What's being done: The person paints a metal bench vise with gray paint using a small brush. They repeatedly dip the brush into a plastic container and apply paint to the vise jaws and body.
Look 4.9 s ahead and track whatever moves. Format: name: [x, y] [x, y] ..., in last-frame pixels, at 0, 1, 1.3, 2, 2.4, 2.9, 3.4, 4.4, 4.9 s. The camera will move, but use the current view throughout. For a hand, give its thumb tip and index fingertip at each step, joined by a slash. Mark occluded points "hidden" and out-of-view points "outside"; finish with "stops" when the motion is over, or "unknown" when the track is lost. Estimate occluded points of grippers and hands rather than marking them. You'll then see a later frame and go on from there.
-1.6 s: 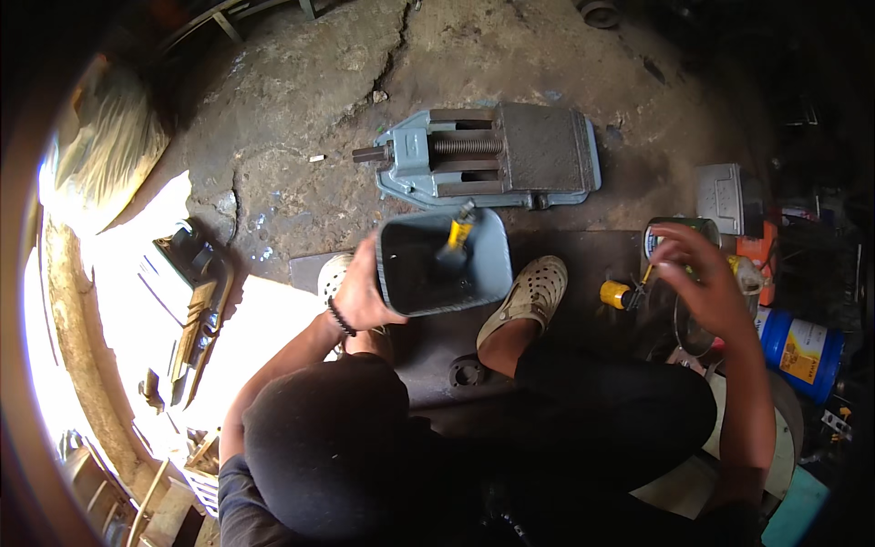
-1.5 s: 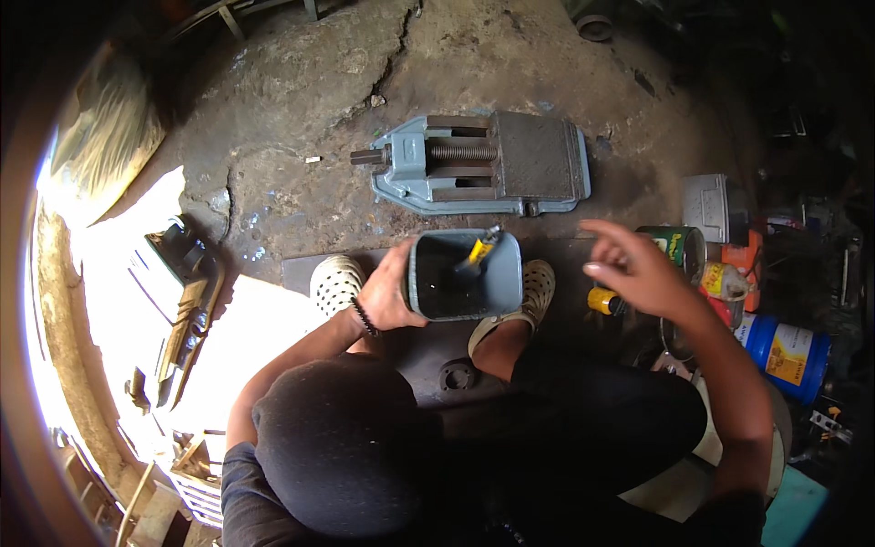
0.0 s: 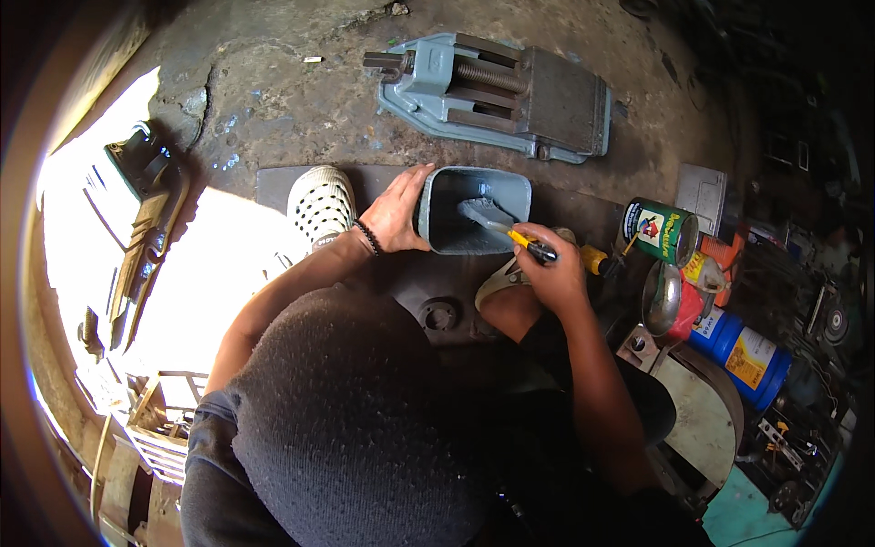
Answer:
gray plastic paint container: [474, 211] [470, 206] [468, 204] [467, 204] [468, 205] [467, 203] [466, 203] [458, 203] [458, 203]
paintbrush with yellow and black handle: [509, 231] [535, 255] [558, 239] [565, 236] [552, 224] [542, 233] [555, 260] [599, 232] [586, 239]
crumpled dirty rag: hidden hidden hidden hidden hidden hidden hidden [275, 290] [299, 292]
right hand: [516, 249]/[518, 230] [555, 267]/[558, 262] [581, 241]/[576, 245] [592, 219]/[589, 243] [575, 213]/[576, 233] [556, 248]/[559, 234] [571, 275]/[573, 264] [646, 246]/[633, 238] [630, 264]/[615, 248]

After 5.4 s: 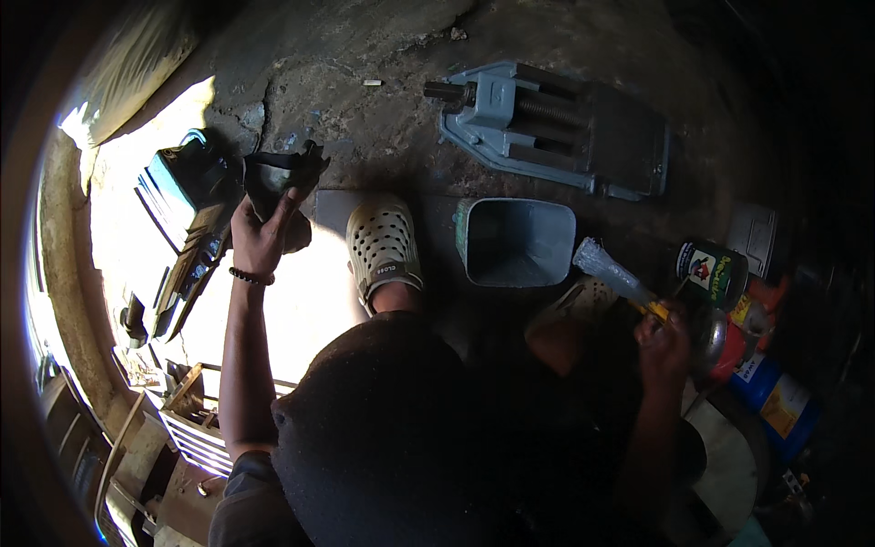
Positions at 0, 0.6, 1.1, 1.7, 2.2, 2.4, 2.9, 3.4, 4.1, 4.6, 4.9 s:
paintbrush with yellow and black handle: [633, 289] [624, 261] [619, 255] [603, 269] [597, 269] [605, 271] [607, 271] [605, 262] [611, 262] [623, 259] [623, 262]
crumpled dirty rag: [284, 182] [346, 144] [344, 153] [327, 171] [444, 157] [450, 169] [493, 153] [495, 157] [490, 162] [480, 152] [463, 149]
left hand: [290, 191]/[285, 192] [314, 139]/[323, 145] [316, 150]/[322, 137] [336, 166]/[331, 162] [456, 156]/[423, 142] [468, 168]/[454, 153] [488, 151]/[484, 137] [490, 141]/[467, 138] [492, 139]/[454, 138] [482, 133]/[431, 137] [458, 130]/[419, 142]
right hand: [673, 315]/[662, 301] [664, 283]/[651, 271] [659, 282]/[648, 269] [646, 295]/[634, 283] [638, 295]/[626, 283] [645, 296]/[632, 283] [642, 295]/[633, 282] [639, 289]/[629, 278] [641, 288]/[633, 276] [653, 288]/[644, 274] [653, 290]/[644, 275]

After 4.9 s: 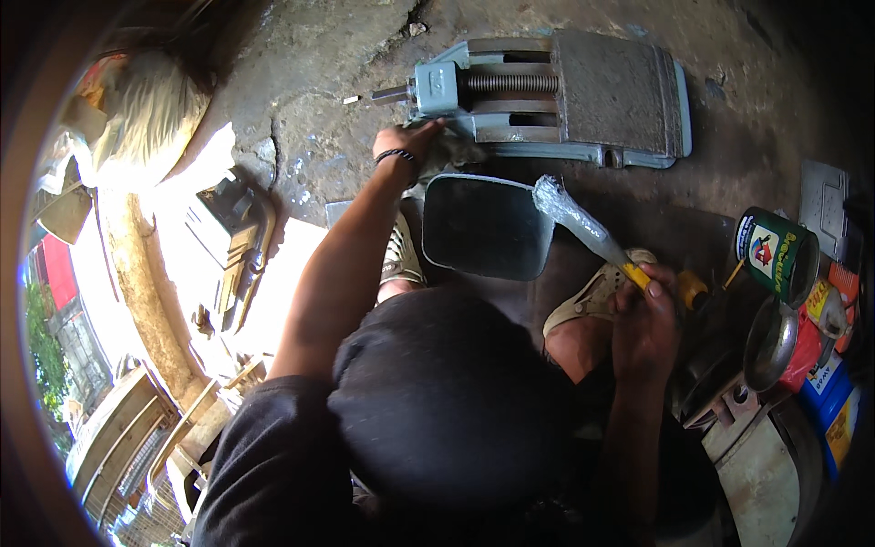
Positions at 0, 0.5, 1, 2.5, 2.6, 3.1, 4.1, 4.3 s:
gray plastic paint container: [487, 227] [487, 227] [487, 227] [334, 201] [317, 199] [282, 195] stops
paintbrush with yellow and black handle: [608, 249] [582, 242] [564, 238] [570, 235] [567, 232] [490, 157] [467, 137] [440, 153]
crumpled dirty rag: [432, 145] [307, 182] [316, 332] stops
left hand: [442, 123]/[415, 141] [306, 156]/[296, 165] [329, 281]/[315, 247] [355, 242]/[300, 176] [340, 239]/[288, 180] [316, 220]/[274, 203] [316, 229]/[299, 208] [317, 229]/[300, 208]
right hand: [653, 286]/[641, 265] [635, 282]/[623, 260] [612, 264]/[596, 236] [608, 264]/[605, 239] [608, 264]/[606, 234] [504, 168]/[501, 149] [474, 145]/[475, 132] [449, 165]/[447, 148]

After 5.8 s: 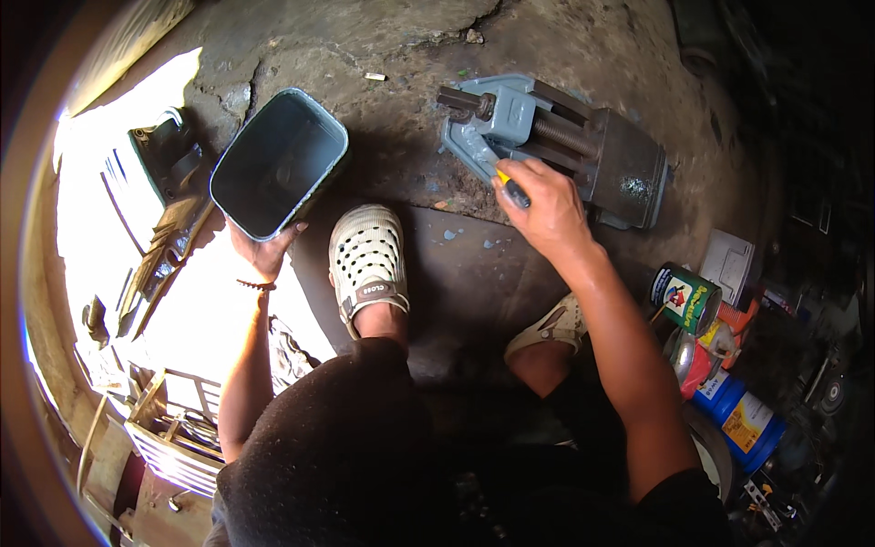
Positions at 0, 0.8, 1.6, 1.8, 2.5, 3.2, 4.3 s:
paintbrush with yellow and black handle: [495, 167] [524, 166] [572, 131] [546, 133] [565, 67] [559, 90] [553, 180]
left hand: [304, 221]/[255, 185] [305, 259]/[239, 236] [439, 311]/[447, 284] [437, 306]/[444, 281] [432, 296]/[438, 273] [433, 301]/[441, 279] [432, 296]/[441, 272]
right hand: [499, 183]/[500, 165] [527, 180]/[526, 160] [573, 149]/[575, 127] [544, 151]/[547, 129] [572, 76]/[572, 59] [569, 98]/[569, 86] [552, 200]/[555, 177]

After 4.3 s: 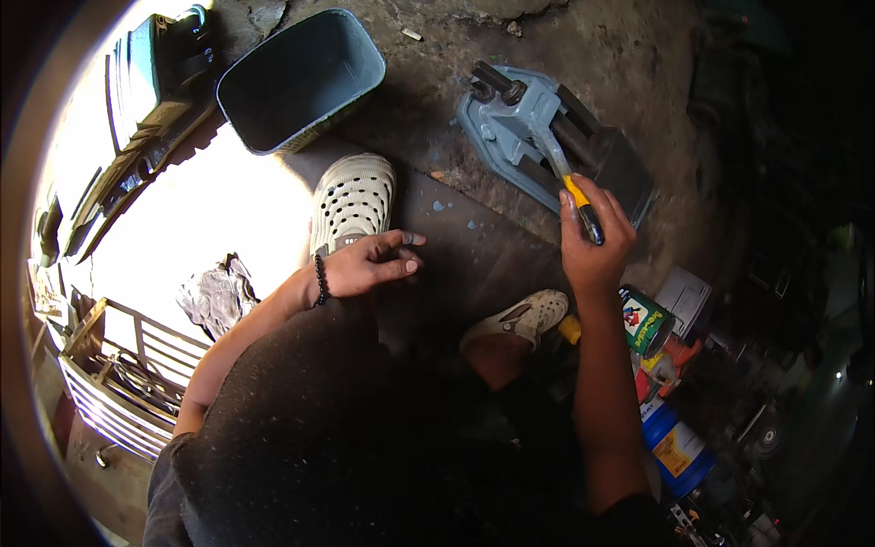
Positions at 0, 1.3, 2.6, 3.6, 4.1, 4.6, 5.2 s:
paintbrush with yellow and black handle: [566, 178] [567, 176] [553, 160] [586, 194] [575, 185] [562, 181] [581, 197]
right hand: [560, 196]/[570, 175] [576, 195]/[575, 174] [563, 179]/[561, 155] [595, 214]/[595, 194] [582, 204]/[583, 185] [569, 198]/[568, 175] [588, 216]/[590, 197]

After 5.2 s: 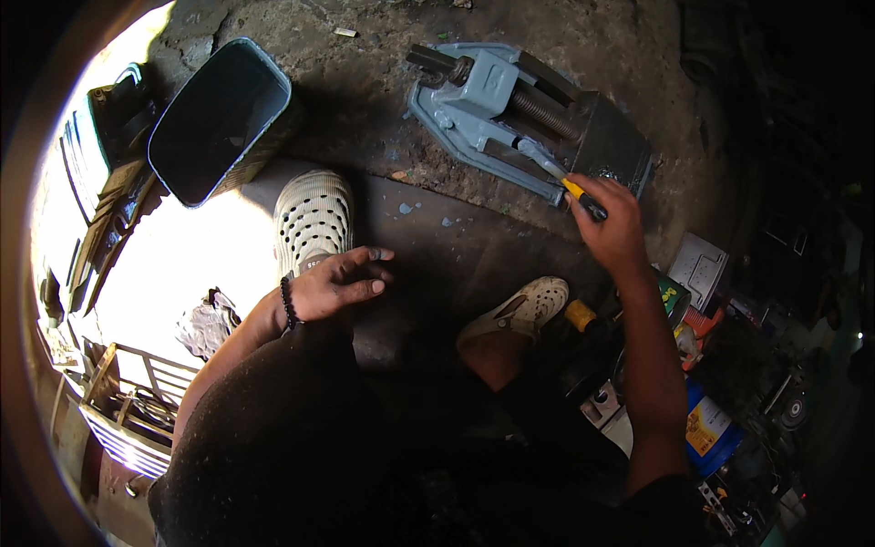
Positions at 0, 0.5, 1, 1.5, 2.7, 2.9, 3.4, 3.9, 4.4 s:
paintbrush with yellow and black handle: [562, 178] [565, 139] [551, 118] [581, 145] [617, 272] [574, 289] [569, 290] [560, 285] [578, 244]
right hand: [572, 199]/[572, 176] [569, 145]/[564, 132] [559, 128]/[554, 117] [589, 150]/[583, 138] [633, 302]/[637, 277] [593, 315]/[596, 291] [578, 317]/[583, 291] [568, 315]/[574, 286] [580, 273]/[591, 251]

